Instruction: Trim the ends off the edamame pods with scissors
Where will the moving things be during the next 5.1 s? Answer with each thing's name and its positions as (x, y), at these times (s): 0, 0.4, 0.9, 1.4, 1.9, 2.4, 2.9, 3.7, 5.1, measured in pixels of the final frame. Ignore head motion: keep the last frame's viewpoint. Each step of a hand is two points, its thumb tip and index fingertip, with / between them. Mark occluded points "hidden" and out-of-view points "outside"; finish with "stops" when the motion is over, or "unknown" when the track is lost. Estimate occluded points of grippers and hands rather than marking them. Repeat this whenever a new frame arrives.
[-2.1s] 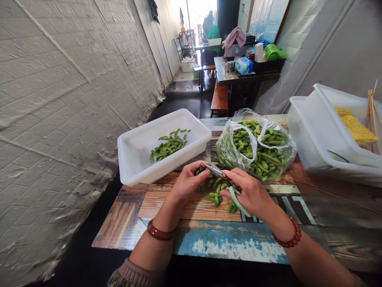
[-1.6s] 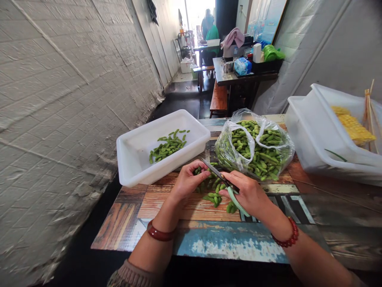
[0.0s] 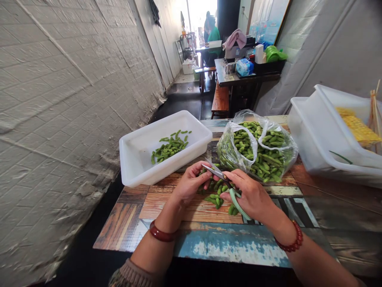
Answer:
green edamame pod: hidden hidden hidden hidden (201, 177) (196, 171) (197, 170) (194, 165) (199, 177)
left hand: (214, 173)/(213, 172) (214, 172)/(213, 173) (207, 168)/(209, 165) (200, 163)/(199, 170) (201, 179)/(199, 180) (207, 169)/(205, 172) (210, 173)/(206, 170) (204, 165)/(197, 166) (207, 168)/(203, 171)

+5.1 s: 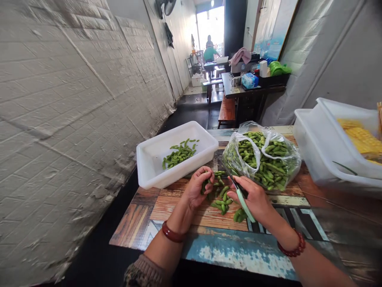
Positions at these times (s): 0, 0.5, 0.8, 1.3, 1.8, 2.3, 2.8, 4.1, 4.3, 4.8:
left hand: (214, 173)/(210, 176) (181, 149)/(180, 144) (198, 160)/(201, 159) (208, 174)/(210, 172) (212, 177)/(210, 178) (215, 179)/(214, 178) (218, 181)/(218, 181) (215, 176)/(212, 176) (212, 172)/(209, 173) (211, 173)/(208, 172)
right hand: (229, 191)/(229, 179) (228, 192)/(228, 181) (231, 189)/(230, 179) (229, 190)/(229, 179) (230, 190)/(230, 179) (228, 200)/(225, 182) (228, 202)/(223, 184) (229, 195)/(227, 180) (229, 194)/(228, 181) (229, 197)/(227, 182)

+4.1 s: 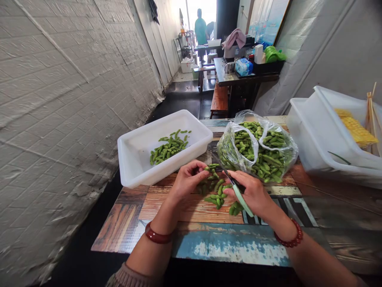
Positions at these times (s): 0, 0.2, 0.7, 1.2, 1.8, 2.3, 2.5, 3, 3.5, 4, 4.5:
green edamame pod: hidden hidden hidden hidden hidden hidden hidden hidden hidden (213, 180) (206, 170)
left hand: (210, 171)/(206, 171) (206, 167)/(202, 168) (206, 169)/(202, 167) (208, 169)/(209, 167) (213, 173)/(213, 174) (216, 175)/(217, 176) (216, 175)/(217, 176) (215, 173)/(214, 176) (201, 170)/(202, 170) (215, 179)/(219, 177) (214, 173)/(214, 174)

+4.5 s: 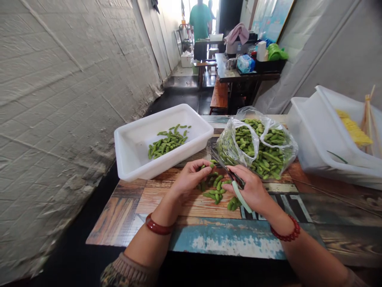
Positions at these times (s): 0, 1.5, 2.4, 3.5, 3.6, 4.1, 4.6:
green edamame pod: (206, 166) (204, 167) (201, 164) (195, 166) (194, 170) hidden hidden
green edamame pod: hidden hidden hidden hidden hidden (202, 180) (200, 167)
left hand: (214, 169)/(214, 169) (215, 170)/(213, 171) (212, 167)/(208, 167) (199, 156)/(197, 160) (201, 159)/(200, 162) (201, 180)/(203, 180) (209, 169)/(205, 171)

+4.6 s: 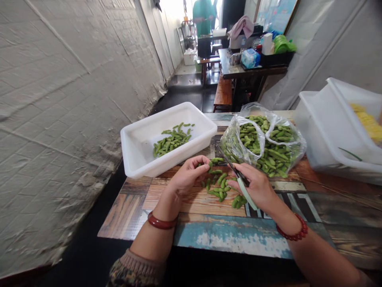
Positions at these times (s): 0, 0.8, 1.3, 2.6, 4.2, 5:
green edamame pod: (204, 164) (199, 170) hidden hidden hidden hidden
green edamame pod: hidden hidden (217, 173) (206, 165) stops
left hand: (213, 167)/(209, 168) (208, 161)/(207, 162) (215, 174)/(222, 171) (217, 168)/(217, 167) (218, 170)/(218, 171) (219, 170)/(217, 171)
right hand: (229, 181)/(228, 167) (228, 182)/(227, 167) (228, 182)/(227, 168) (228, 186)/(224, 167) (226, 191)/(223, 169) (228, 186)/(223, 170)

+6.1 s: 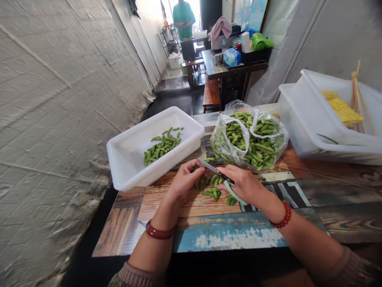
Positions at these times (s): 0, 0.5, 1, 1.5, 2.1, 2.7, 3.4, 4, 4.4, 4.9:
scissors with mint green handles: (221, 175) (230, 167) (227, 169) (225, 172) (221, 174) (221, 175) (220, 177) (222, 172) (221, 173) (220, 174)
green edamame pod: hidden hidden (209, 177) (195, 166) (197, 170) (196, 169) (199, 167) (200, 163) (194, 166) (197, 167)
left hand: (207, 167)/(207, 170) (205, 172)/(209, 173) (208, 178)/(207, 179) (205, 166)/(202, 166) (207, 169)/(205, 170) (208, 170)/(208, 172) (209, 169)/(206, 170) (201, 163)/(201, 163) (204, 167)/(201, 167) (206, 168)/(202, 169)
right hand: (220, 184)/(215, 170) (222, 175)/(218, 167) (221, 179)/(218, 172) (220, 184)/(216, 169) (220, 190)/(214, 168) (220, 186)/(213, 170) (219, 187)/(214, 173) (218, 184)/(216, 169) (220, 188)/(214, 170) (219, 187)/(213, 171)

